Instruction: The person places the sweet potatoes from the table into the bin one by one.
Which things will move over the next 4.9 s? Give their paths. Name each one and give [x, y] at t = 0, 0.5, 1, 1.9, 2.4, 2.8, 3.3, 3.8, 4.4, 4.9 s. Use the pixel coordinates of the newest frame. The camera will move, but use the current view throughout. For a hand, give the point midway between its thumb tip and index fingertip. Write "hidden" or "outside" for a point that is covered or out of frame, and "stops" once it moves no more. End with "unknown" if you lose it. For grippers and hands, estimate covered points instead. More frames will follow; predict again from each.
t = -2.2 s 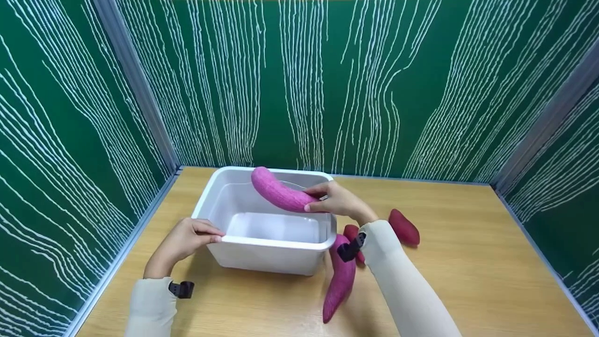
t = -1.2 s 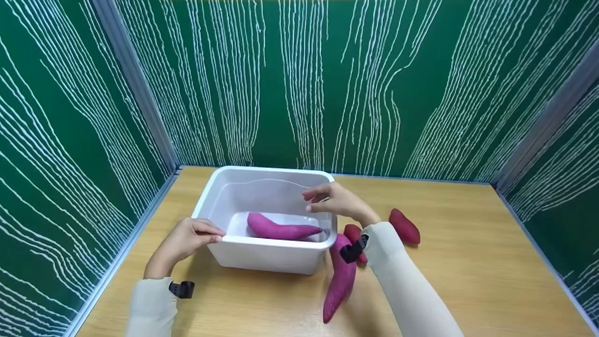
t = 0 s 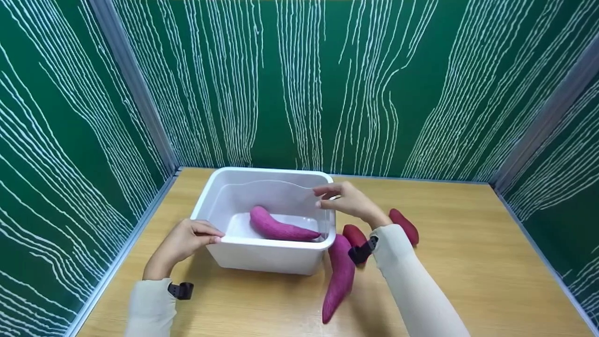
right hand: [326, 197] [346, 192] [375, 192] [410, 205] [415, 213] [419, 219] [417, 222] [416, 224] stops

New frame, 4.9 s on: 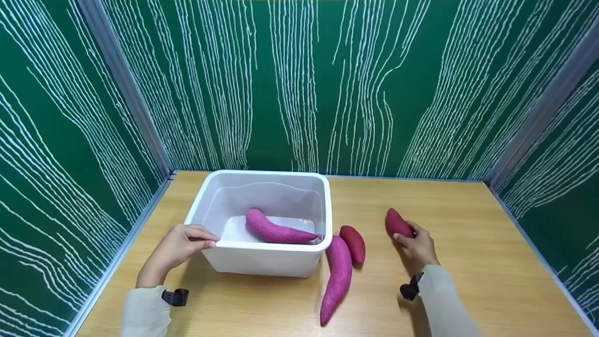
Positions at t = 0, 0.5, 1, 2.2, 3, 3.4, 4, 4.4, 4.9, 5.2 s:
short red tapered sweet potato: [400, 227] [400, 228] [400, 227] [400, 220] [391, 211] [385, 206] [377, 200] [367, 195] [354, 191] [343, 190]
right hand: [412, 226] [413, 227] [412, 226] [412, 219] [403, 210] [398, 206] [390, 200] [382, 195] [366, 191] [358, 190]

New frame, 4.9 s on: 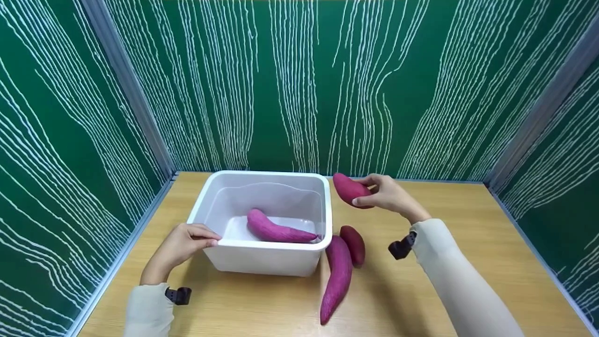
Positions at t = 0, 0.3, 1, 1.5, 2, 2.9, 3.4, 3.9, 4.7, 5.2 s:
short red tapered sweet potato: [353, 191] [342, 190] [325, 192] [312, 193] [308, 194] [302, 193] [295, 195] [293, 236] stops
right hand: [365, 192] [356, 190] [340, 191] [328, 193] [322, 194] [316, 194] [309, 194] [307, 194] [310, 194] [321, 190]

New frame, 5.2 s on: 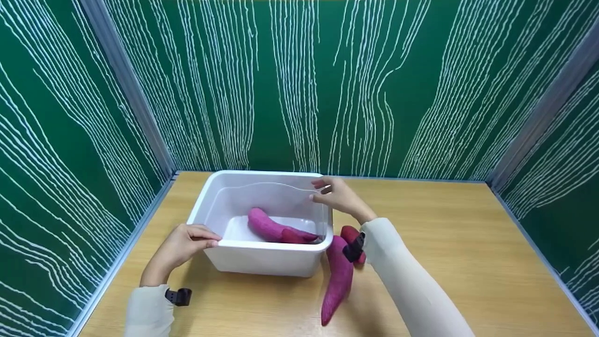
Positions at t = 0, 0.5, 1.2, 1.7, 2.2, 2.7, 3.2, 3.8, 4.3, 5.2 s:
right hand: [323, 190] [335, 188] [350, 198] [358, 208] [365, 219] [369, 228] [369, 234] stops

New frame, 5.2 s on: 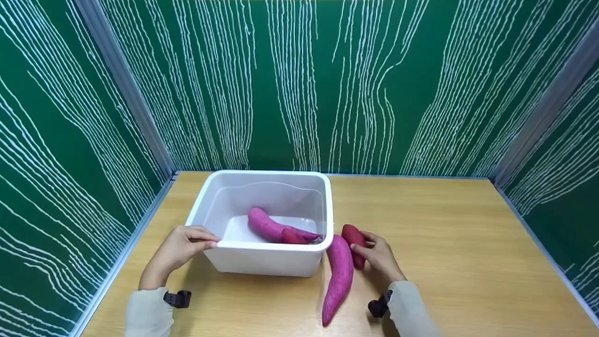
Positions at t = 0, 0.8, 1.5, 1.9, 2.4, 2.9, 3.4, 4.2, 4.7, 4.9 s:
short red oval sweet potato: [355, 245] [356, 246] [358, 245] [360, 240] [362, 232] [362, 225] [360, 216] [353, 205] [344, 199] [338, 196]
right hand: [368, 236] [369, 237] [372, 235] [375, 230] [375, 222] [375, 216] [374, 207] [366, 195] [355, 189] [349, 186]

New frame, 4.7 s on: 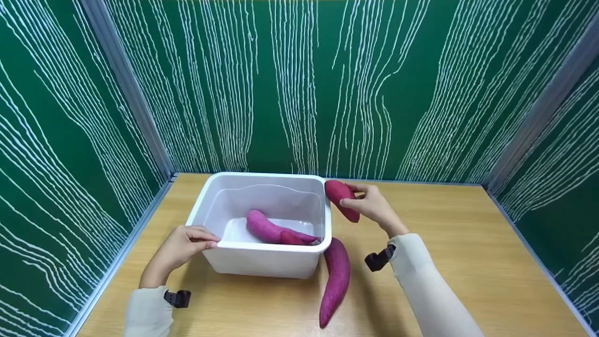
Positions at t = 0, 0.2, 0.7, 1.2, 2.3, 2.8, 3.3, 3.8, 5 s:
short red oval sweet potato: [343, 201] [337, 198] [327, 196] [316, 196] [299, 192] [295, 193] [297, 194] [302, 221] [302, 221]
right hand: [353, 192] [347, 189] [339, 187] [328, 187] [311, 183] [307, 185] [308, 185] [311, 185] [323, 187]

